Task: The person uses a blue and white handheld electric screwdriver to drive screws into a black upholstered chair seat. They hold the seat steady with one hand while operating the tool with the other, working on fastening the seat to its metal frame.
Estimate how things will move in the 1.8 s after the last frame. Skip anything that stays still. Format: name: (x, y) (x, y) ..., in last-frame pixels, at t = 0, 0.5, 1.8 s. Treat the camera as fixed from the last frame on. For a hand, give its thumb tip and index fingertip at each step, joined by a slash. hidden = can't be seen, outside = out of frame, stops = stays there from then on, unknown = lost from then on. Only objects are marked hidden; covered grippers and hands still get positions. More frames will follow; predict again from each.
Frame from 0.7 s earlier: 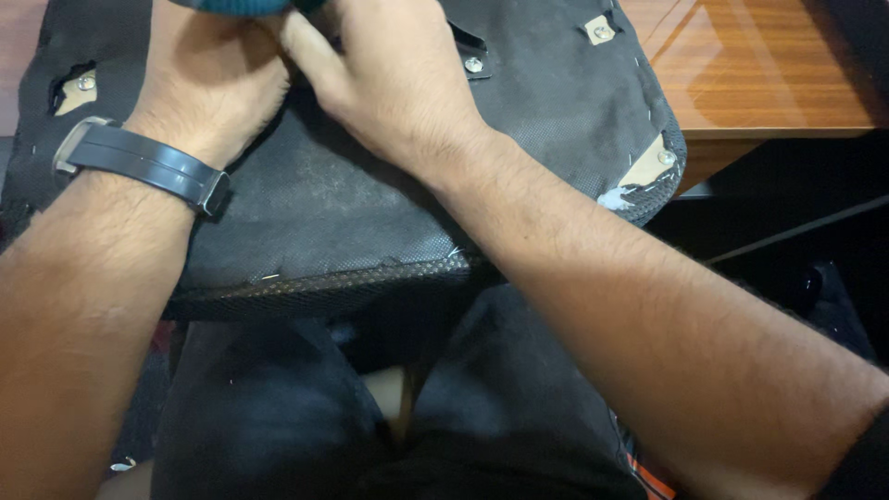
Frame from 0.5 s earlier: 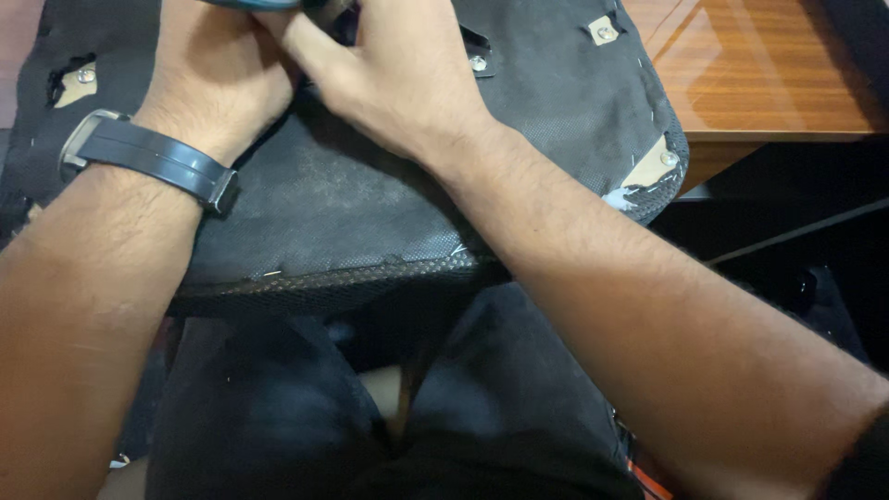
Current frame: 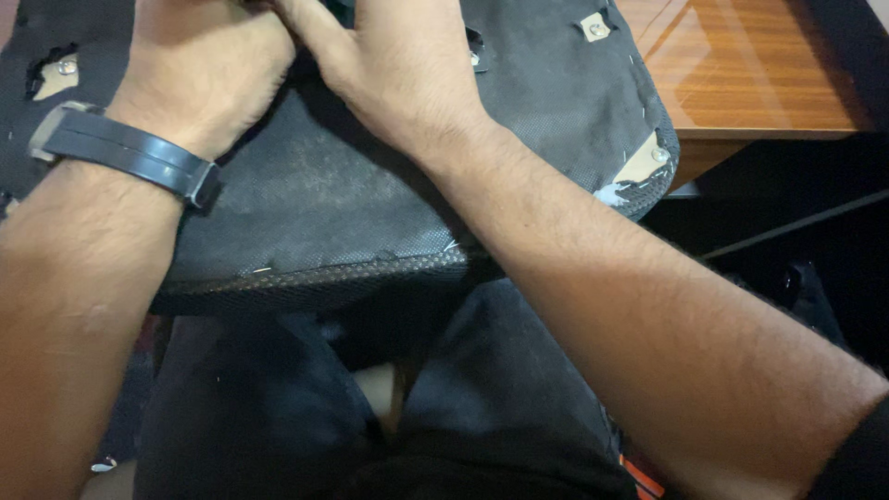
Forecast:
left hand: (288, 14)/(285, 15) (320, 17)/(311, 21) outside/(247, 6)

